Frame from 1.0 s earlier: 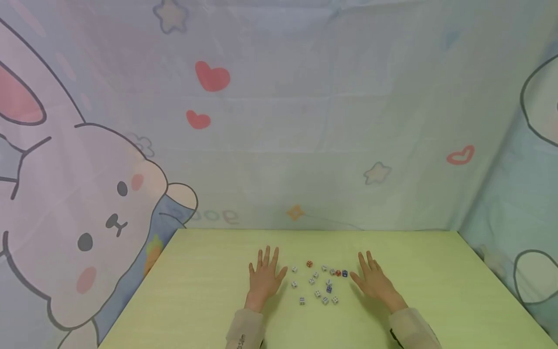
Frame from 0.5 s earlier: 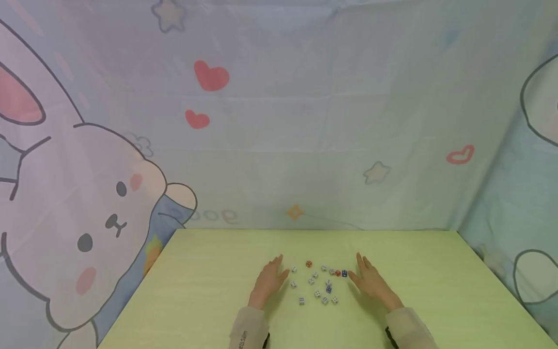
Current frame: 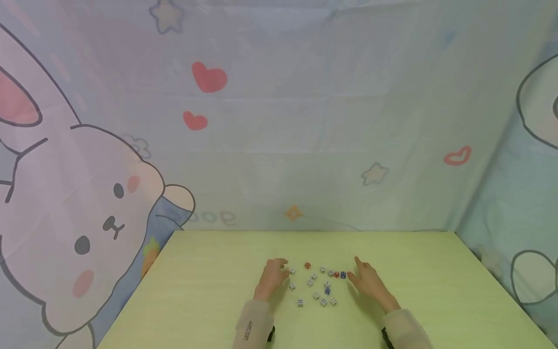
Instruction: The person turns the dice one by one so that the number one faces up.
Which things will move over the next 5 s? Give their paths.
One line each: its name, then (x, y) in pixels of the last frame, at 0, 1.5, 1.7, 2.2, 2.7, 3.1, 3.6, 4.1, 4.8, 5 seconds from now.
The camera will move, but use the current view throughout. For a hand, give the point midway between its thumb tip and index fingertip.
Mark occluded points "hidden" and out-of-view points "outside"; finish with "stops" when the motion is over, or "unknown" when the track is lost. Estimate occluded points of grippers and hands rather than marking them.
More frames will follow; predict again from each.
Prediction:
right hand: (346, 259) (344, 264) (344, 264) (344, 265) (345, 265) (342, 266) stops

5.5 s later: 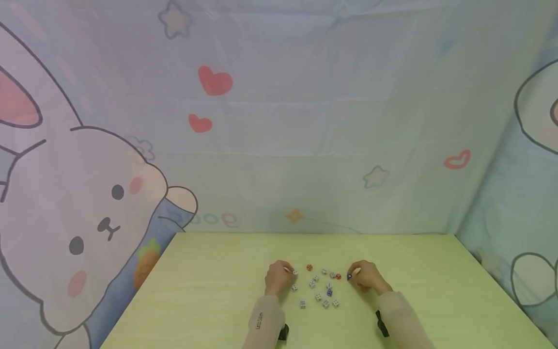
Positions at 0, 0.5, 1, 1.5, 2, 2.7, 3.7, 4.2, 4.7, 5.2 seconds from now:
right hand: (343, 270) (343, 269) (334, 267) (331, 269) (333, 272) (335, 274) (335, 269) (336, 273) stops

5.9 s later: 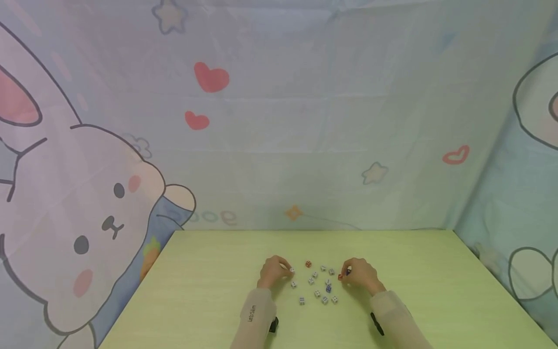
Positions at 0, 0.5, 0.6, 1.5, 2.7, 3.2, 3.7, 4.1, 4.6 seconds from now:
right hand: (337, 272) (335, 272) (335, 272) (334, 271) (333, 265) (326, 265) stops

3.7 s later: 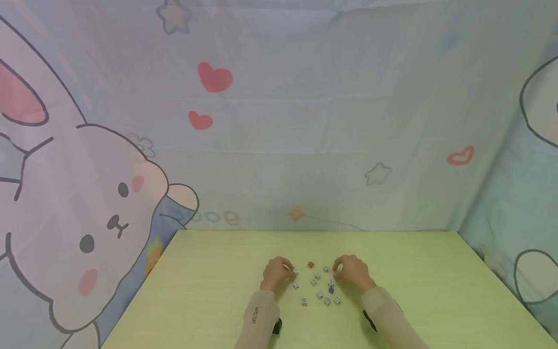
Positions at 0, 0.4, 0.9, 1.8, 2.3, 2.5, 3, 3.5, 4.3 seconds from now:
right hand: (328, 267) (329, 267) (329, 267) (331, 265) (323, 260) (318, 259) (321, 263) stops

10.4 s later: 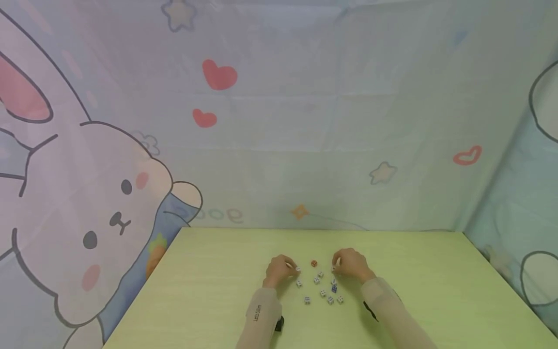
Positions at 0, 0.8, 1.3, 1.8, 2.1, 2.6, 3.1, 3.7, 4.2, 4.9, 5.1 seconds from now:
right hand: (328, 262) (330, 274) stops

